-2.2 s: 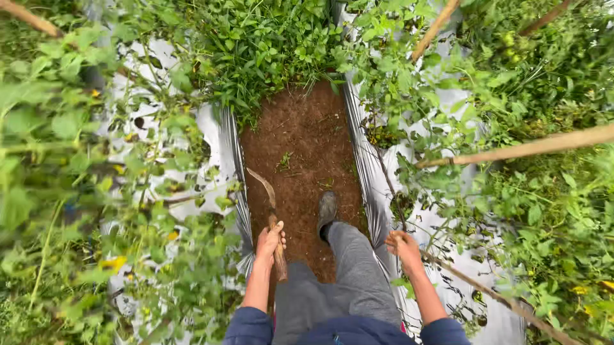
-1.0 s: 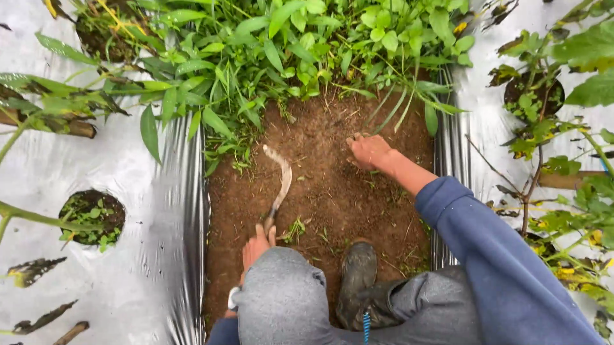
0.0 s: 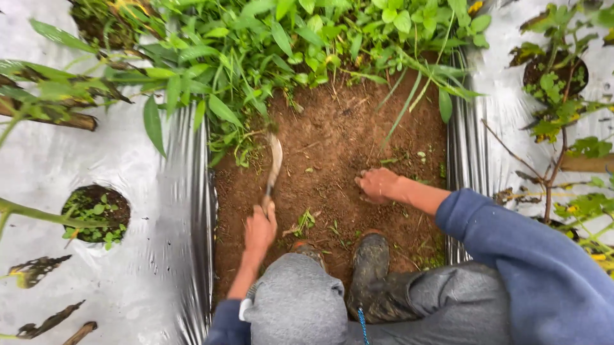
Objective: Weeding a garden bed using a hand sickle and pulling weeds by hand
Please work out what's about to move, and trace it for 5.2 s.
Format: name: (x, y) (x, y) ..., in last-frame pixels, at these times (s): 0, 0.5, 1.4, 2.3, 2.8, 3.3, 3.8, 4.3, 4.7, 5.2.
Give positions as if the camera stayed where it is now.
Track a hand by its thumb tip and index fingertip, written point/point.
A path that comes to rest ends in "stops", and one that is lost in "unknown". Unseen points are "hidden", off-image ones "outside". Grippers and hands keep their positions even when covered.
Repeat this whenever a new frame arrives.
hand sickle with wooden handle: (271, 185) (263, 177) (259, 192) (246, 210) (214, 185) (216, 175) (217, 188) (223, 194) (242, 182) (248, 190)
small clump of thin weeds: (238, 146) (238, 146) (243, 159) (245, 159) (254, 156) (254, 156) (263, 156) (267, 155) (286, 164) (305, 179)
left hand: (273, 205)/(271, 217) (267, 195)/(260, 207) (260, 215)/(261, 225) (253, 234)/(243, 241) (225, 216)/(211, 216) (234, 205)/(225, 203) (224, 216)/(217, 216) (237, 220)/(233, 219) (240, 207)/(239, 207) (249, 220)/(246, 216)
right hand: (365, 198)/(365, 184) (367, 167)/(372, 156) (358, 176)/(361, 167) (360, 177)/(364, 166) (354, 167)/(354, 161) (350, 172)/(351, 163) (350, 166)/(355, 164) (344, 174)/(351, 166) (350, 170)/(355, 163) (357, 173)/(360, 163)

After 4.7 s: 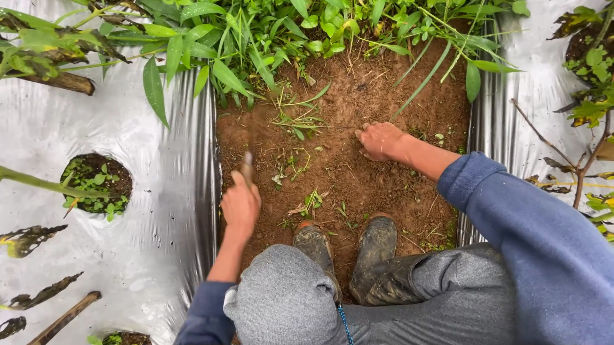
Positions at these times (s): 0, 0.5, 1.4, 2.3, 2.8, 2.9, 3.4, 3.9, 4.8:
hand sickle with wooden handle: (248, 156) (255, 166) (265, 194) (259, 182) (281, 213) (282, 211) (278, 218) (290, 205) (301, 172)
small clump of thin weeds: (296, 139) (315, 156) (323, 166) stops
left hand: (247, 182)/(246, 182) (256, 196)/(252, 192) (267, 224)/(253, 216) (272, 208)/(268, 207) (274, 230)/(267, 235) (276, 230)/(270, 237) (278, 218)/(270, 229) (291, 232)/(270, 228) (290, 200)/(273, 197)
right hand: (362, 148)/(368, 141) (369, 152)/(373, 142) (362, 153)/(364, 141) (362, 146)/(363, 139) (363, 142)/(362, 138) (369, 143)/(369, 139) (369, 166)/(372, 156) (406, 141)/(403, 124) (373, 183)/(376, 159)

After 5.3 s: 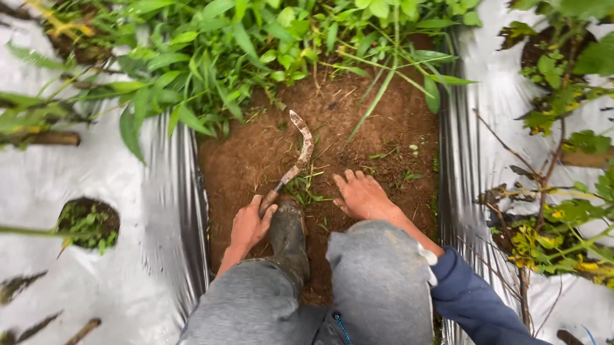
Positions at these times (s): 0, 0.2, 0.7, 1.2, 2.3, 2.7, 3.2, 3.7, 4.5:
hand sickle with wooden handle: (286, 178) (300, 153) (346, 62) (350, 78) (358, 65) (356, 50) (344, 96) (330, 113) (333, 69)
bunch of long grass and leafy weeds: (395, 61) (395, 61) (395, 61) (395, 61) (436, 28) (425, 40) (390, 79) (374, 85) (389, 90)
left hand: (276, 208)/(263, 202) (285, 179)/(279, 179) (341, 96)/(334, 98) (343, 111)/(329, 110) (345, 100)/(337, 101) (343, 78)/(339, 87) (335, 115)/(328, 126) (320, 131)/(314, 143) (320, 90)/(314, 108)
right hand: (337, 201)/(338, 179) (353, 195)/(357, 173) (391, 225)/(400, 200) (370, 66)/(364, 44) (410, 17)/outside (409, 41)/(423, 51) (397, 102)/(406, 96) (372, 100)/(382, 94) (406, 96)/(412, 97)

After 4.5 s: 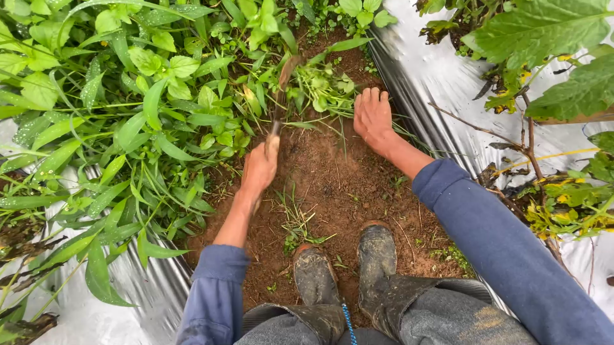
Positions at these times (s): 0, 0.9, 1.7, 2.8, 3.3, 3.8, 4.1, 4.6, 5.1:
hand sickle with wooden handle: (278, 117) (289, 112) (280, 165) (272, 193) (268, 167) (271, 207) (248, 197) (246, 239) (271, 220)
bunch of long grass and leafy weeds: (341, 103) (338, 110) (339, 114) (334, 177) (341, 169) (359, 195) (358, 192) (358, 192) (383, 172)
left hand: (275, 143)/(277, 160) (286, 135)/(281, 154) (280, 189)/(280, 207) (271, 218)/(274, 232) (265, 195)/(266, 200) (268, 236)/(263, 242) (251, 227)/(239, 234) (251, 271)/(244, 269) (276, 250)/(263, 241)
right hand: (360, 107)/(366, 104) (344, 132)/(356, 119) (357, 116)/(363, 116) (336, 169)/(344, 168) (353, 168)/(358, 162) (375, 185)/(374, 183) (374, 214)/(363, 166) (315, 234)/(285, 234) (351, 182)/(347, 180)

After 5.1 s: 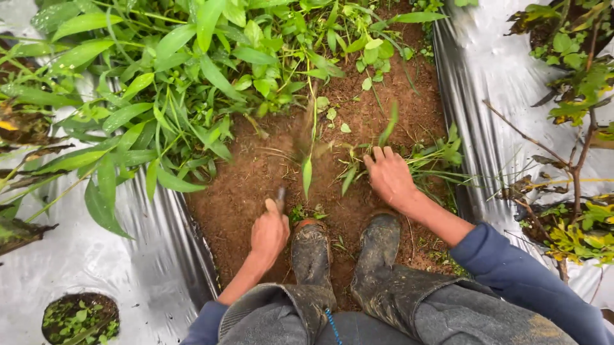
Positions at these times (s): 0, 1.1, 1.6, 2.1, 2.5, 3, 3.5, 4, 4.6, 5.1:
hand sickle with wooden handle: (283, 188) (257, 211) (273, 159) (277, 130) (326, 152) (337, 148) (354, 121) (363, 169) (333, 122) (312, 121)
bunch of long grass and leafy weeds: (413, 163) (396, 162) (396, 162) (396, 162) (396, 162) (391, 164) (387, 179) stops
left hand: (283, 218)/(270, 207) (263, 243)/(251, 234) (264, 172)/(281, 176) (277, 158)/(273, 151) (311, 171)/(309, 162) (319, 167)/(319, 166) (338, 135)/(338, 132) (348, 204)/(344, 199) (331, 148)/(328, 140) (313, 150)/(307, 140)
right hand: (374, 168)/(368, 164) (323, 223)/(302, 222) (357, 202)/(363, 199) (356, 203)/(352, 200) (359, 194)/(355, 190) (396, 151)/(389, 142) (379, 186)/(390, 167) (385, 151)/(407, 120) (379, 172)/(382, 161) (378, 159)/(381, 139)

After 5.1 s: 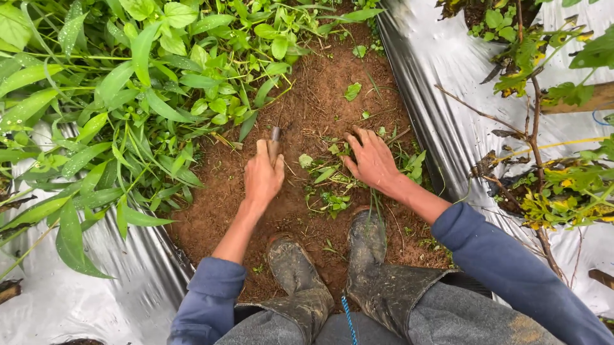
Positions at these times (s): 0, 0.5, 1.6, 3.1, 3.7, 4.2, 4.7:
hand sickle with wooden handle: (275, 131) (261, 137) (264, 188) (245, 161) (238, 101) (263, 113) (267, 167)
bunch of broad-leaved weeds: (259, 46) (259, 46) (259, 46) (277, 65) (288, 54) (306, 50) (312, 84)
left hand: (281, 160)/(273, 151) (269, 161)/(261, 155) (266, 224)/(257, 224) (254, 186)/(257, 195) (247, 116)/(246, 133) (265, 130)/(263, 142) (276, 188)/(278, 202)
right hand: (346, 157)/(347, 137) (336, 120)/(341, 109) (249, 146)/(247, 137) (290, 76)/(299, 83) (297, 59)/(281, 28) (316, 55)/(325, 53) (311, 108)/(318, 102)

